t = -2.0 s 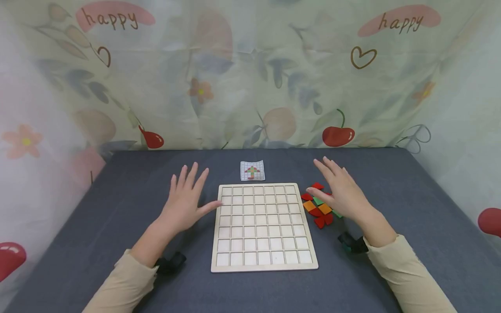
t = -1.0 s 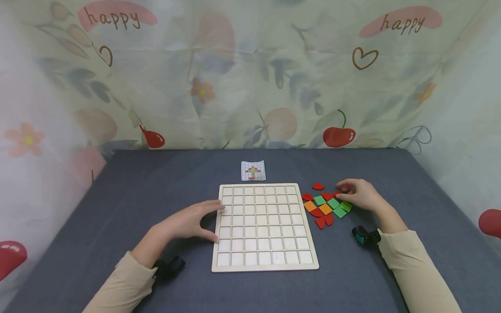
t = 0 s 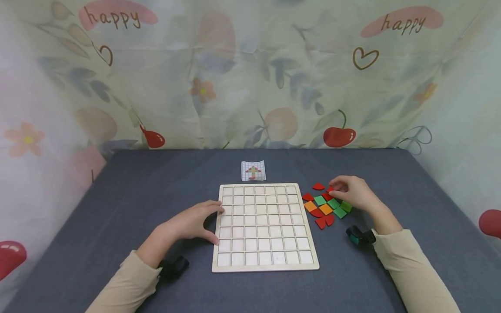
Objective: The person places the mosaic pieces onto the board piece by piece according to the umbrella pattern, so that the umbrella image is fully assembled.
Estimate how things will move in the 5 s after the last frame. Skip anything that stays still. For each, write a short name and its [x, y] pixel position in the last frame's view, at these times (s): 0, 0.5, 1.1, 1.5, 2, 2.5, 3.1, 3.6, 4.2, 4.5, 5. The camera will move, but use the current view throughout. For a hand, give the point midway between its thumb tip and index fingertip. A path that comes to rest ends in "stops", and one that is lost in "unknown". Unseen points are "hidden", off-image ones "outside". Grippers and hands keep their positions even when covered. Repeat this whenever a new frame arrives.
red triangle mosaic piece: [330, 190] [313, 190] [288, 195] [277, 195] [263, 197] stops
right hand: [327, 189] [310, 189] [288, 193] [276, 193] [263, 197] [259, 198] [261, 198] [285, 191] [308, 188] [305, 194] [303, 195]

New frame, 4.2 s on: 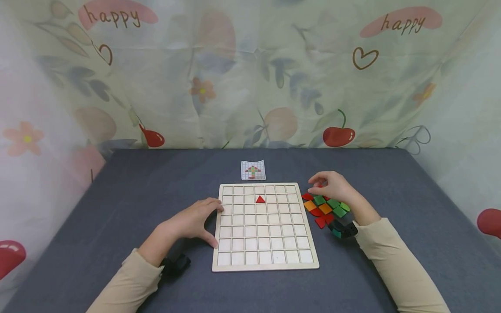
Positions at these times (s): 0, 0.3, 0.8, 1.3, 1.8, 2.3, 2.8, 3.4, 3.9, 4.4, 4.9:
red quarter-circle mosaic piece: [308, 197] [308, 197] [306, 196] [309, 193] [310, 192] [299, 190] [286, 199] [275, 206] stops
right hand: [307, 187] [305, 193] [303, 195] [304, 192] [309, 187] [298, 186] [284, 196] [274, 203] [271, 204] [270, 206] [280, 197]

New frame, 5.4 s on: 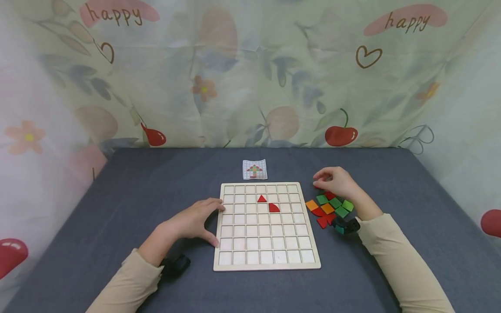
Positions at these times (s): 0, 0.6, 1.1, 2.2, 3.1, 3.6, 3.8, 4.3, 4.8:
red quarter-circle mosaic piece: [319, 185] [318, 186] [319, 184] [301, 189] [289, 208] [288, 216] stops
right hand: [312, 181] [315, 184] [315, 184] [297, 188] [288, 205] [289, 212] [288, 214] [288, 214] [305, 197]

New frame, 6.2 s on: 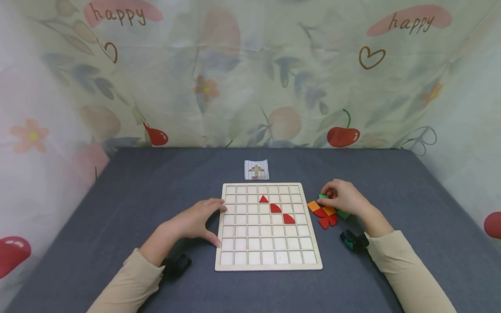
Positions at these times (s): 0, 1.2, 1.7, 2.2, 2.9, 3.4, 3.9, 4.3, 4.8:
green square mosaic piece: [324, 197] [307, 192] [292, 198] [280, 205] [266, 207] stops
right hand: [318, 198] [299, 193] [288, 199] [277, 205] [265, 208] [262, 208] [264, 207] [292, 193] [325, 195]

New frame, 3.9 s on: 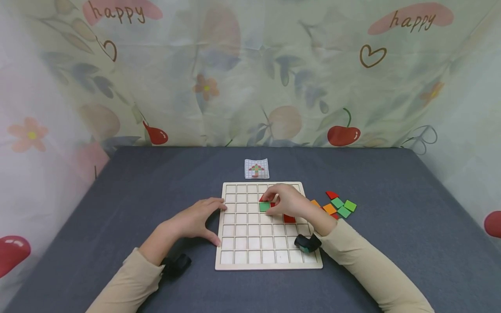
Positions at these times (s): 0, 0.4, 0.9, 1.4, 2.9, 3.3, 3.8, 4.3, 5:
green square mosaic piece: [337, 203] [337, 203] [337, 203] [337, 203] [330, 198] [321, 199] [308, 202] [295, 207] [281, 212]
right hand: [264, 206] [292, 192] [325, 194] [333, 201] [325, 196] [317, 198] [305, 200] [293, 206] [279, 212]

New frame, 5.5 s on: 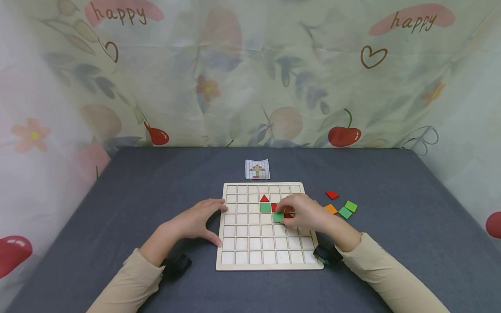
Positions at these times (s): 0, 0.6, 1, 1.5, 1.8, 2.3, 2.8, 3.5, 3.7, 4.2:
orange square mosaic piece: [331, 209] [331, 209] [331, 209] [331, 209] [331, 209] [330, 210] [328, 208] [317, 200] [310, 202] [298, 204]
right hand: [277, 217] [277, 217] [285, 211] [316, 197] [328, 200] [330, 206] [328, 206] [318, 200] [312, 200] [300, 204]

